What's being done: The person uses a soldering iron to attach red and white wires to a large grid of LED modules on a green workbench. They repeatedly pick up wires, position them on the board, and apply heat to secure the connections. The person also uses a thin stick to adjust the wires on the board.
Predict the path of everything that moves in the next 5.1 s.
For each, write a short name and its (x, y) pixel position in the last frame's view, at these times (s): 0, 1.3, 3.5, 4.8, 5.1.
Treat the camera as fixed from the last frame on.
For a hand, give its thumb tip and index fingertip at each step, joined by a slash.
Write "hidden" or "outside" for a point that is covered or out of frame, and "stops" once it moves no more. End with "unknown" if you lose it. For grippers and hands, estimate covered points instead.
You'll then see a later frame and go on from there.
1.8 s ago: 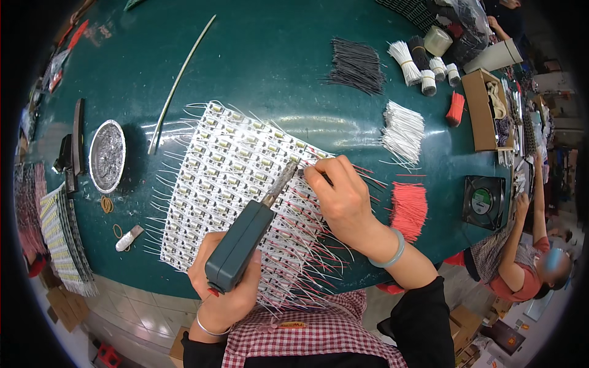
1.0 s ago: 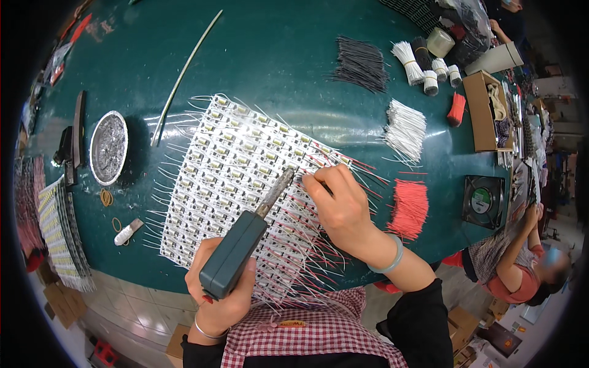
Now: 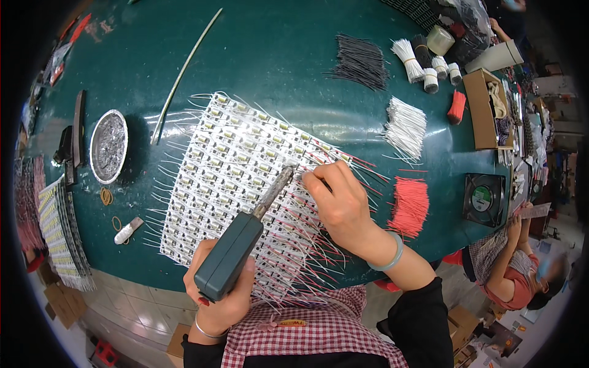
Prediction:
dark teal soldering gun: (237, 243) (241, 250) (148, 234) (236, 260) (240, 261)
small bunch of thin black wires: (322, 183) (318, 194) hidden (313, 206) (312, 206)
left hand: (247, 264)/(239, 251) (247, 270)/(237, 259) (171, 260)/(151, 232) (245, 278)/(237, 267) (246, 277)/(238, 271)
right hand: (316, 193)/(310, 176) (311, 205)/(304, 189) (299, 213)/(296, 208) (307, 216)/(298, 201) (307, 217)/(299, 200)

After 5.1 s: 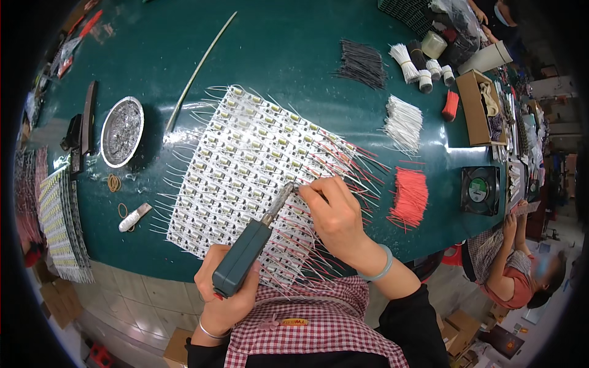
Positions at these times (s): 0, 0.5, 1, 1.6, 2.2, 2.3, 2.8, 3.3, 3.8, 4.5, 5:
dark teal soldering gun: (248, 247) (237, 251) (246, 247) (124, 277) (204, 263) (221, 263) (238, 260) (243, 258) (235, 263) (235, 270) (240, 270)
small bunch of thin black wires: (318, 194) (319, 194) (319, 193) (321, 193) (321, 201) (317, 205) (314, 205) (314, 205) (314, 205) (309, 216) (308, 216)
left hand: (254, 263)/(247, 256) (247, 269)/(239, 256) (252, 265)/(246, 253) (152, 271)/(132, 260) (221, 279)/(200, 259) (235, 280)/(219, 262) (247, 276)/(240, 263) (248, 275)/(242, 266) (244, 280)/(235, 267) (244, 285)/(236, 274) (246, 287)/(239, 278)
right hand: (313, 205)/(306, 188) (312, 203)/(307, 188) (313, 203)/(307, 188) (314, 202)/(309, 187) (315, 212)/(308, 197) (312, 215)/(305, 201) (308, 215)/(300, 200) (306, 215)/(299, 199) (306, 214)/(301, 200) (304, 224)/(295, 213) (303, 224)/(295, 212)

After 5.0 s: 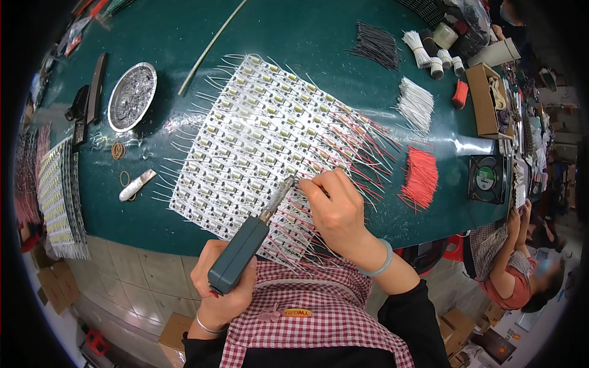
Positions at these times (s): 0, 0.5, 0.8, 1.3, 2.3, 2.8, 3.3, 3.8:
dark teal soldering gun: (246, 243) (235, 248) (234, 252) (239, 254) (240, 255) (222, 257) (86, 177) (137, 201)
small bunch of thin black wires: (320, 188) (321, 187) (317, 198) (316, 198) (316, 198) (312, 199) hidden hidden
left hand: (250, 262)/(244, 251) (245, 265)/(236, 249) (244, 266)/(236, 253) (247, 270)/(237, 257) (247, 270)/(238, 254) (233, 269)/(221, 257) (100, 186)/(95, 184) (150, 239)/(151, 238)
right hand: (313, 197)/(307, 183) (315, 195)/(309, 185) (309, 206)/(303, 196) (308, 206)/(302, 197) (309, 205)/(303, 196) (305, 206)/(299, 197) (290, 202)/(295, 200) (286, 201)/(293, 201)

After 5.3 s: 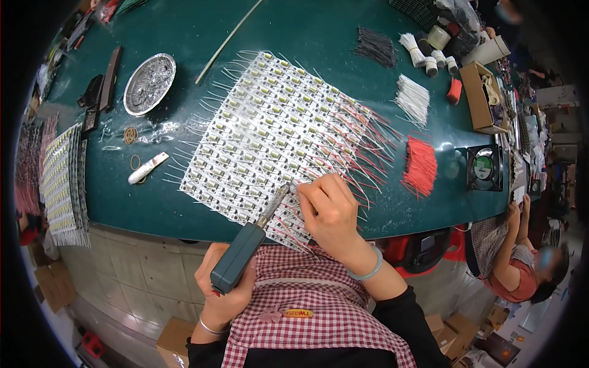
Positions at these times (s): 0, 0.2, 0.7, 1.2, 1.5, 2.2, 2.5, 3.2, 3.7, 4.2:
dark teal soldering gun: (245, 246) (243, 246) (227, 246) (210, 231) (208, 229) (212, 221) (208, 221) (218, 223) (217, 215) (212, 216)
left hand: (252, 261)/(244, 251) (251, 261)/(243, 251) (239, 263)/(229, 247) (222, 249)/(210, 235) (229, 249)/(196, 236) (229, 239)/(205, 229) (225, 237)/(209, 220) (236, 240)/(218, 224) (233, 234)/(216, 218) (230, 235)/(221, 220)
right hand: (303, 193)/(304, 191) (304, 193)/(304, 192) (305, 196)/(306, 197) (386, 77)/(387, 74) (369, 60)/(371, 57) (367, 61)/(368, 57) (371, 57)/(369, 54) (370, 83)/(371, 80) (368, 84)/(368, 81) (365, 113)/(357, 107)

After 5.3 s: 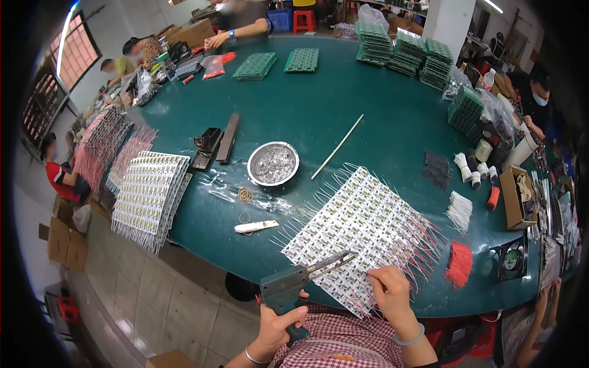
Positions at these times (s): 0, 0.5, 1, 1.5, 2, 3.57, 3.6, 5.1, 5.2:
dark teal soldering gun: (292, 282) (293, 285) (291, 291) (291, 303) (312, 304) (309, 315) (308, 314) (303, 322) (304, 322)
small bunch of thin black wires: (378, 280) (378, 280) (384, 283) (377, 278) (373, 283) (373, 283) (373, 283) (368, 290) (368, 290)
left hand: (304, 309)/(298, 286) (307, 312)/(300, 288) (305, 314)/(301, 299) (301, 322)/(294, 304) (316, 321)/(308, 306) (312, 326)/(310, 319) (311, 326)/(309, 318) (305, 333)/(305, 324) (304, 334)/(305, 326)
right hand: (372, 278)/(371, 274) (373, 278)/(372, 274) (381, 281)/(379, 276) (377, 286)/(373, 276) (373, 286)/(370, 278) (369, 290)/(367, 278) (369, 290)/(367, 278) (362, 297)/(361, 287) (361, 297)/(361, 287)

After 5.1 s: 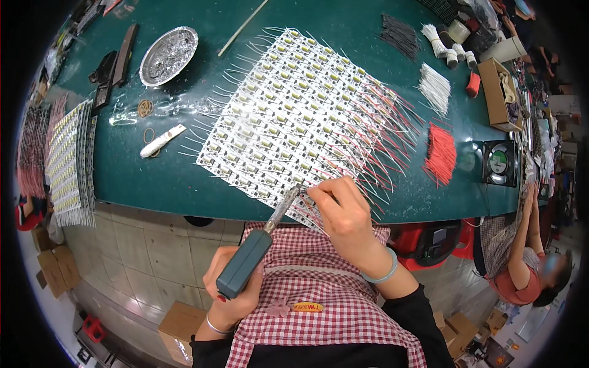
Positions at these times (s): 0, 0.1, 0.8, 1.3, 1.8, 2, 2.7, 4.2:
dark teal soldering gun: (251, 252) (253, 252) (244, 258) (238, 262) (245, 262) (248, 260) (239, 265) (237, 270)
small bunch of thin black wires: (326, 193) (326, 193) (326, 192) (318, 207) (320, 203) (320, 204) (320, 206) (314, 216)
left hand: (259, 266)/(254, 255) (258, 266)/(254, 257) (255, 269)/(248, 258) (249, 275)/(243, 263) (253, 275)/(247, 264) (256, 275)/(247, 262) (250, 275)/(243, 266) (247, 281)/(240, 273)
right hand: (319, 203)/(314, 191) (319, 204)/(314, 191) (319, 203)/(315, 192) (316, 211)/(313, 205) (313, 211)/(306, 200) (313, 213)/(306, 200) (311, 214)/(306, 199) (305, 224)/(300, 212)

